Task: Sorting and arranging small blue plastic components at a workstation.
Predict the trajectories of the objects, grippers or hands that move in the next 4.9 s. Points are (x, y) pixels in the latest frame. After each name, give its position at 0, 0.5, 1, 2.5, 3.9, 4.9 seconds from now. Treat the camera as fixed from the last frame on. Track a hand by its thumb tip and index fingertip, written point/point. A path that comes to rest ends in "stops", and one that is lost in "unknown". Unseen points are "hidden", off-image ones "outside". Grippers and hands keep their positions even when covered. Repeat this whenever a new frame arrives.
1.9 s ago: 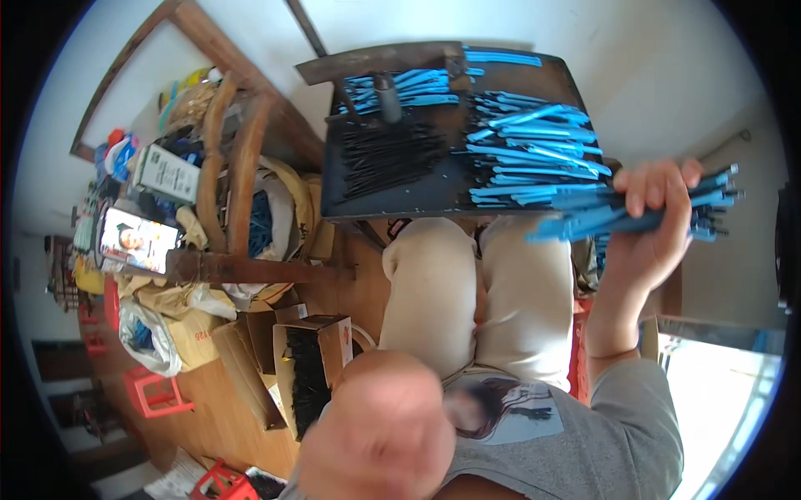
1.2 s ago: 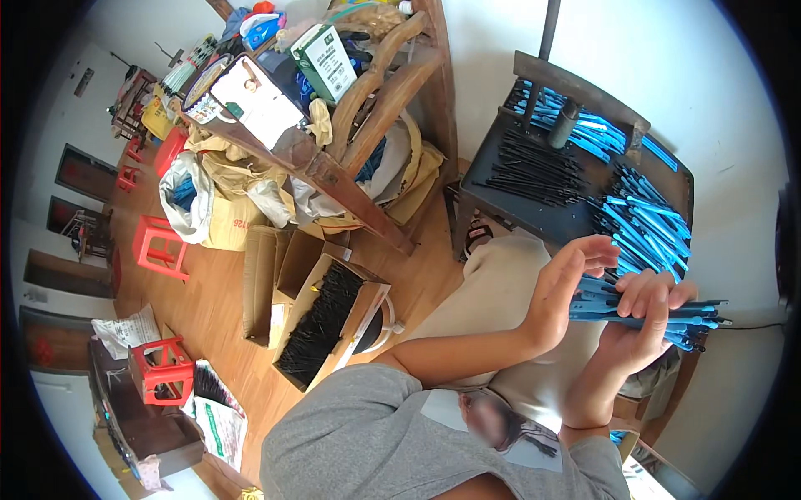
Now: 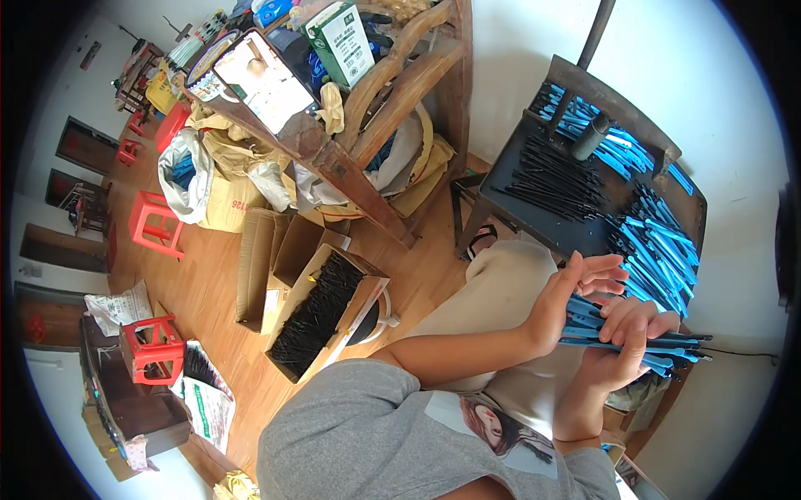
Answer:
bundle of blue plastic strips: (630, 337) (619, 345) (626, 333) (624, 327) (621, 319) (621, 318)
left hand: (569, 255)/(617, 257) (563, 252)/(611, 257) (568, 262)/(609, 265) (582, 281)/(611, 284) stops
right hand: (639, 320)/(648, 332) (624, 329)/(637, 339) (647, 317)/(650, 330) (643, 304)/(645, 319) (641, 297)/(644, 309) (640, 295)/(644, 309)

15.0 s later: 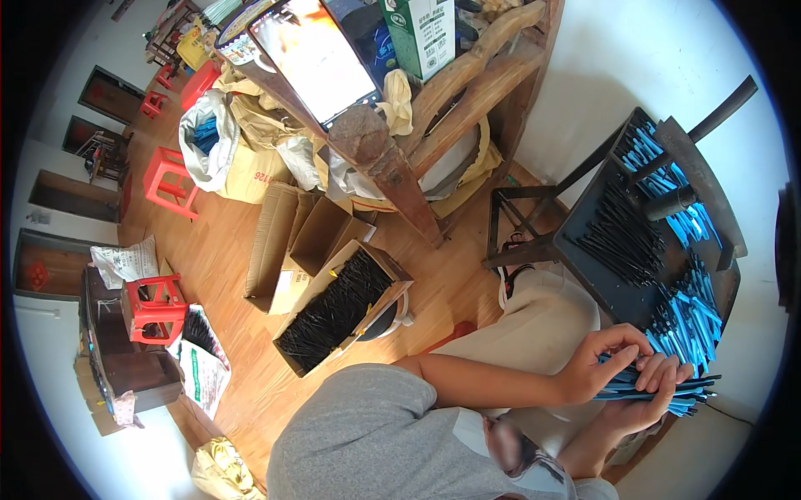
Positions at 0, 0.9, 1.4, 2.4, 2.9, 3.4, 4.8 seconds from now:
bundle of blue plastic strips: (651, 384) (650, 381) (650, 381) (649, 391) (626, 383) (600, 374) (591, 352)

